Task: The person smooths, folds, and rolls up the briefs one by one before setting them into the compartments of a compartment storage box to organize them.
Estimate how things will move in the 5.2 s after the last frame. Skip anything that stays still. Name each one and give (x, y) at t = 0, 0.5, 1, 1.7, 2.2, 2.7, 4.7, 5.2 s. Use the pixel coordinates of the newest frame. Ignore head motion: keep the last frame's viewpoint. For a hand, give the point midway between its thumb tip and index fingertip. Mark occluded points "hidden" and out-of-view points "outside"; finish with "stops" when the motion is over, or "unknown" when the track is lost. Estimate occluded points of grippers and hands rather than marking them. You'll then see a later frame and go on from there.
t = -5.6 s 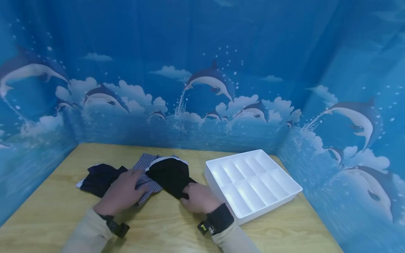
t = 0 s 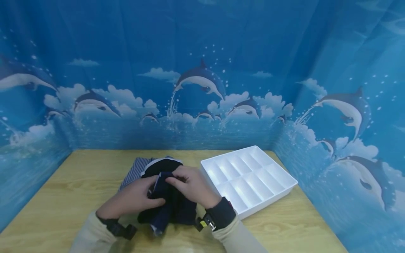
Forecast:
navy blue boxer briefs: (170, 205) (168, 206) (165, 186) (172, 232) (166, 226) (164, 226) (166, 228) (152, 227)
left hand: (164, 191) (157, 186) (132, 170) (140, 210) (135, 201) (119, 201) (112, 200) (146, 170)
right hand: (167, 183) (170, 175) (200, 154) (202, 191) (191, 207) (181, 197) unknown

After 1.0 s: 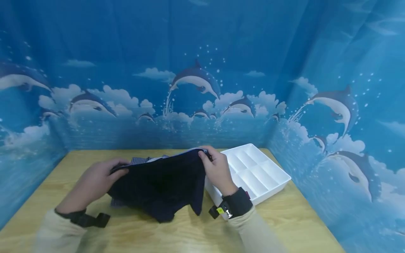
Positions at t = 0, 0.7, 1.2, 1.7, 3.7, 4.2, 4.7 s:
navy blue boxer briefs: (161, 184) (170, 228) (164, 224) (161, 224) (163, 226) (149, 224) (170, 225)
left hand: (129, 169) (137, 208) (132, 200) (117, 200) (109, 199) (143, 169) (169, 188)
right hand: (196, 152) (198, 188) (188, 205) (178, 195) unknown

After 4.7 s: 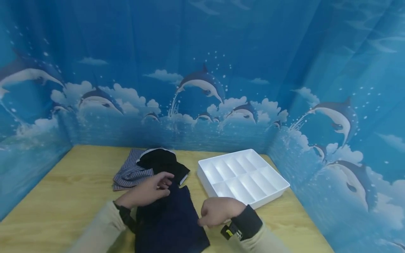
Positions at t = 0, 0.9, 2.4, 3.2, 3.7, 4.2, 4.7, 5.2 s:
navy blue boxer briefs: (170, 221) (169, 218) (163, 218) (163, 216) (170, 213) (163, 196) (168, 202) (169, 213)
left hand: (171, 186) (162, 217) (144, 206) (145, 206) (164, 235) unknown
right hand: (201, 223) (174, 208) (180, 212) (181, 204) (183, 230) (181, 198) (186, 212) (186, 197)

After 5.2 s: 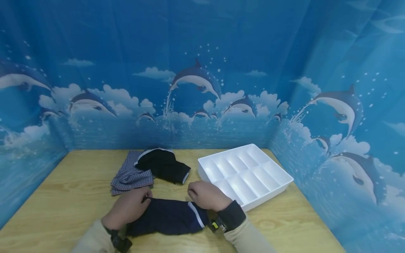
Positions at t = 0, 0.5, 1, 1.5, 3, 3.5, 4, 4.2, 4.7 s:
navy blue boxer briefs: (168, 216) (167, 215) (166, 214) (162, 214) (177, 203) (176, 204) (177, 205) (168, 212) (173, 204)
left hand: (150, 202) (146, 206) (147, 204) (146, 204) (162, 237) (161, 227) (165, 231) (160, 231) (164, 223)
right hand: (185, 199) (190, 199) (185, 198) (180, 227) (177, 240) (167, 237) (172, 228) stops

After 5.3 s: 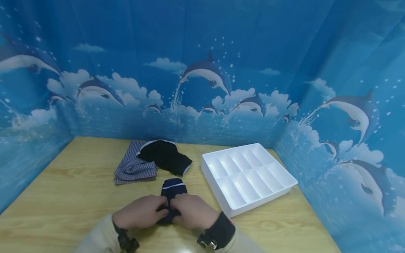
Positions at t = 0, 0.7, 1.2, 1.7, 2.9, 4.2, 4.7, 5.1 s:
navy blue boxer briefs: (172, 198) (170, 205) (171, 202) (170, 206) (170, 194) (212, 167) (214, 170) (214, 170)
left hand: (166, 212) (166, 208) (169, 208) (169, 203) (167, 196) (161, 185) (152, 162) (144, 159)
right hand: (172, 217) (172, 214) (172, 208) (172, 208) (171, 196) (213, 177) (181, 163) (178, 165)

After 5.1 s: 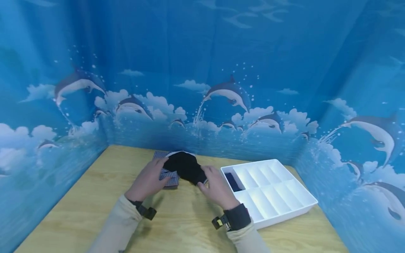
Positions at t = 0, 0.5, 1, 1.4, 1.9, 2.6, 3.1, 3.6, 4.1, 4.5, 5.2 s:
black briefs with white trim: (185, 167) (185, 167) (186, 168) (187, 172) (187, 179) (190, 188) (186, 193) (184, 195) (181, 178) (182, 189) (179, 231)
striped boxer briefs: (166, 173) (158, 164) (158, 168) (158, 167) (158, 162) (166, 157) stops
left hand: (169, 167) (171, 180) (167, 190) (163, 189) (168, 186) (183, 203) (179, 193) (180, 184) (160, 165) (150, 181) (152, 197)
right hand: (199, 174) (198, 184) (198, 189) (197, 192) (195, 199) (187, 198) (188, 189) (187, 192) (208, 169) (223, 180) (209, 200)

